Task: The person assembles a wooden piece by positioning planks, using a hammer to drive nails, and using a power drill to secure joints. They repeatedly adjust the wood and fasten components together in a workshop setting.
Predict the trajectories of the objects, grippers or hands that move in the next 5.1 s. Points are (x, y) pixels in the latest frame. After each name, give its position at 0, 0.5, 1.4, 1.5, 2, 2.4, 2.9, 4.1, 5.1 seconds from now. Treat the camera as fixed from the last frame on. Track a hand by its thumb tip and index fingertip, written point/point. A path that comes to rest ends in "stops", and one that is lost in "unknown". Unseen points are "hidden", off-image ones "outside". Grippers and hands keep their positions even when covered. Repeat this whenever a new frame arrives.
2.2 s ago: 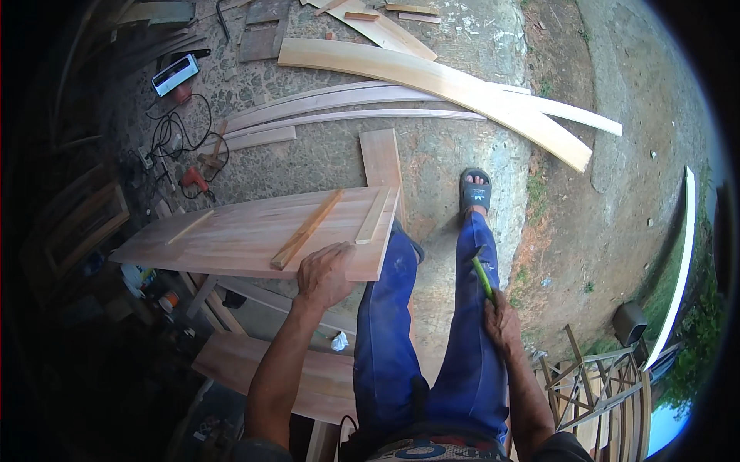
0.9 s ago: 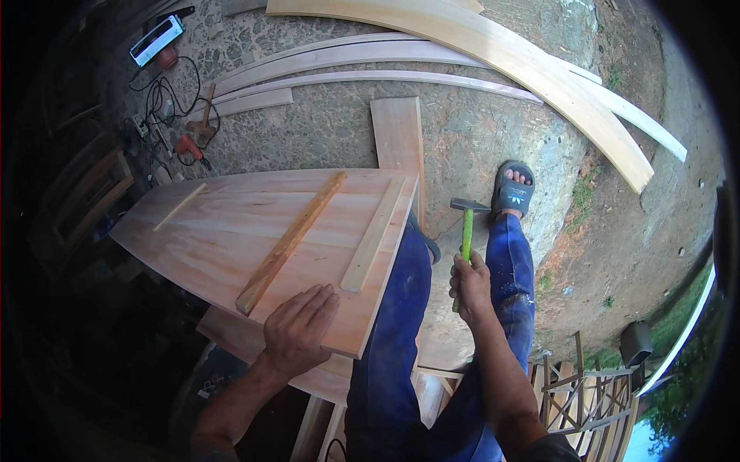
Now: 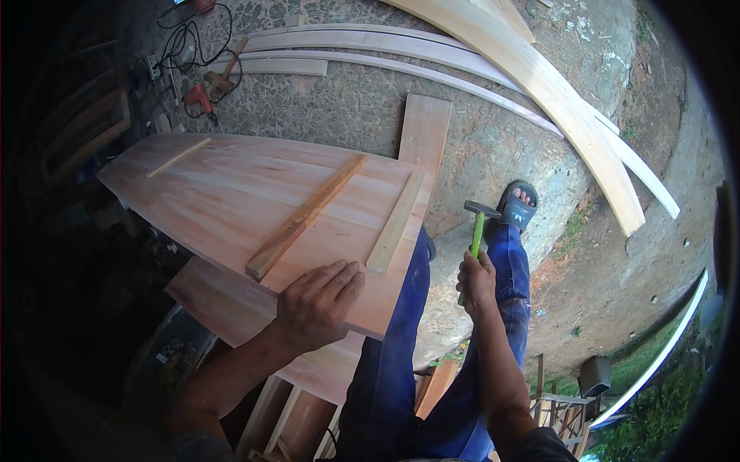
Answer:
hammer with green handle: (476, 237) (484, 241) (616, 280) (620, 266) (593, 80) outside (279, 8) (276, 72) (276, 72)
left hand: (340, 297)/(358, 275) (349, 292)/(357, 274) (364, 278)/(370, 263) (359, 281)/(364, 267) (315, 265)/(349, 227) (231, 227)/(202, 252) (189, 207)/(197, 214) (188, 224)/(193, 228) (182, 198)/(192, 202)
right hand: (467, 254)/(467, 253) (475, 259)/(476, 258) (609, 290)/(609, 301) (613, 280)/(613, 291) (611, 112)/(618, 118) outside (281, 6)/(281, 3) (217, 93)/(214, 89) unknown

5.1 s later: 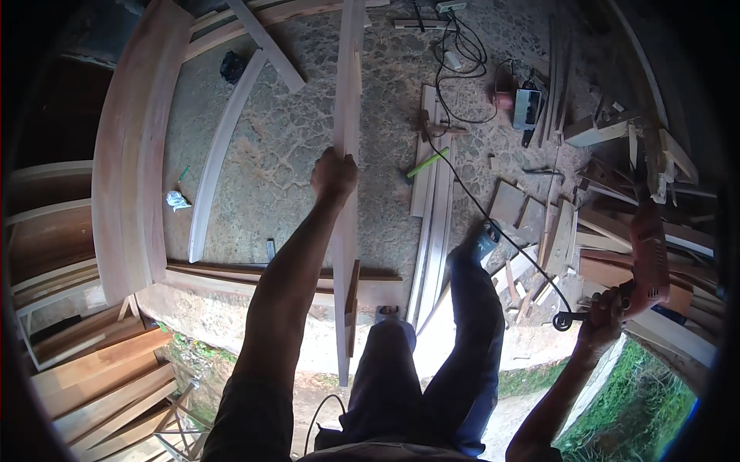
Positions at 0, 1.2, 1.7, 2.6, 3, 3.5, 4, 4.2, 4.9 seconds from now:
orange corded power drill: (647, 260) (469, 355) (417, 326) (404, 326) stops
left hand: (349, 157)/(336, 157) (343, 126)/(336, 118) (333, 188)/(322, 167) (320, 225)/(320, 191) (333, 249)/(328, 213) (324, 239)/(323, 204) (331, 250)/(327, 214) stops
right hand: (615, 303)/(623, 288) (466, 370)/(463, 365) (429, 330)/(422, 329) (414, 325)/(409, 319) (412, 322)/(406, 318) (411, 320)/(405, 316) (415, 316)/(406, 314) stops

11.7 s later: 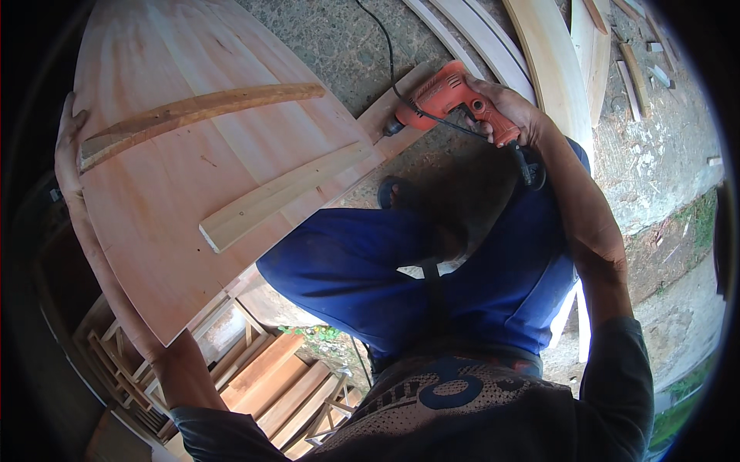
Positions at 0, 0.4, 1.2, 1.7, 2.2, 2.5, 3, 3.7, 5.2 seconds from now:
orange corded power drill: (439, 97) (437, 96) (435, 100) (434, 100) (500, 53) (569, 19) (614, 28) (598, 21) (604, 35)
right hand: (470, 78)/(460, 94) (467, 77)/(460, 98) (466, 80)/(457, 102) (465, 83)/(453, 101) (536, 64)/(518, 62) (595, 49)/(572, 33) (633, 49)/(612, 27) (622, 46)/(609, 46) (513, 329)/(513, 322)

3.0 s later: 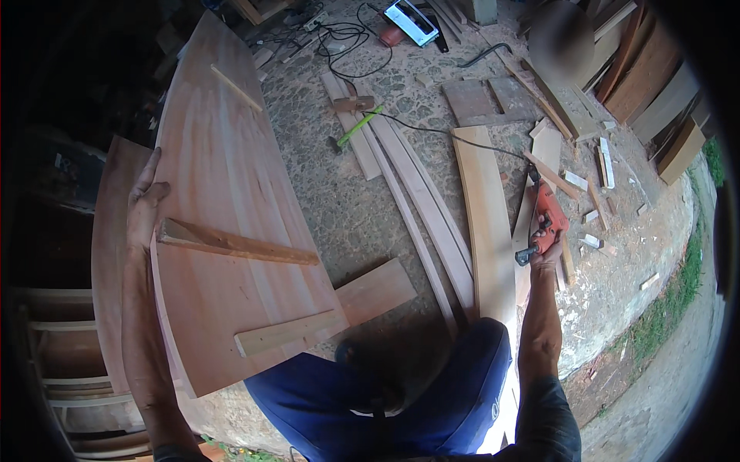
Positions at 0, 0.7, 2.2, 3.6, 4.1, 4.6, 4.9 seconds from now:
orange corded power drill: (548, 213) (536, 210) (536, 224) (536, 224) (536, 224) (536, 224) hidden
left hand: (159, 191)/(160, 154) (156, 194)/(153, 156) (216, 447)/(227, 446) (163, 387)/(171, 388) (117, 178)/(125, 182) (184, 66)/(190, 68) (187, 80)/(193, 79)
right hand: (561, 226)/(546, 212) (551, 227)/(542, 230) (434, 451)/(434, 447) (216, 255)/(227, 263) (154, 72)/(166, 76) (239, 53)/(241, 58) (266, 85)/(268, 87)

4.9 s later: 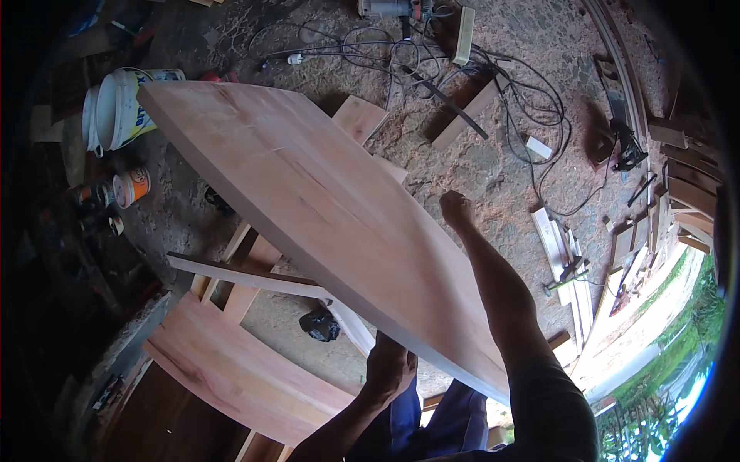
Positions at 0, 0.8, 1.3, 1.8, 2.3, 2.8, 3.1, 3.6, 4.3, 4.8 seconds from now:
thin metal drill bit: hidden (435, 176) (379, 339) (386, 329) (389, 325) (379, 338) (373, 345) (362, 357) hidden hidden
left hand: (416, 349)/(414, 332) (424, 336)/(423, 322) (293, 297)/(294, 287) (242, 185)/(248, 184) (259, 179)/(256, 182) (238, 187)/(236, 188) (228, 209)/(227, 205) (248, 274)/(251, 257) outside (538, 440)/(546, 431)
right hand: (444, 203)/(443, 202) (445, 188)/(445, 191) (403, 365)/(396, 361) (384, 360)/(385, 361) (387, 336)/(387, 339) (391, 340)/(392, 342) (394, 349)/(394, 352) (366, 374)/(366, 375) outside (351, 452)/(348, 449)

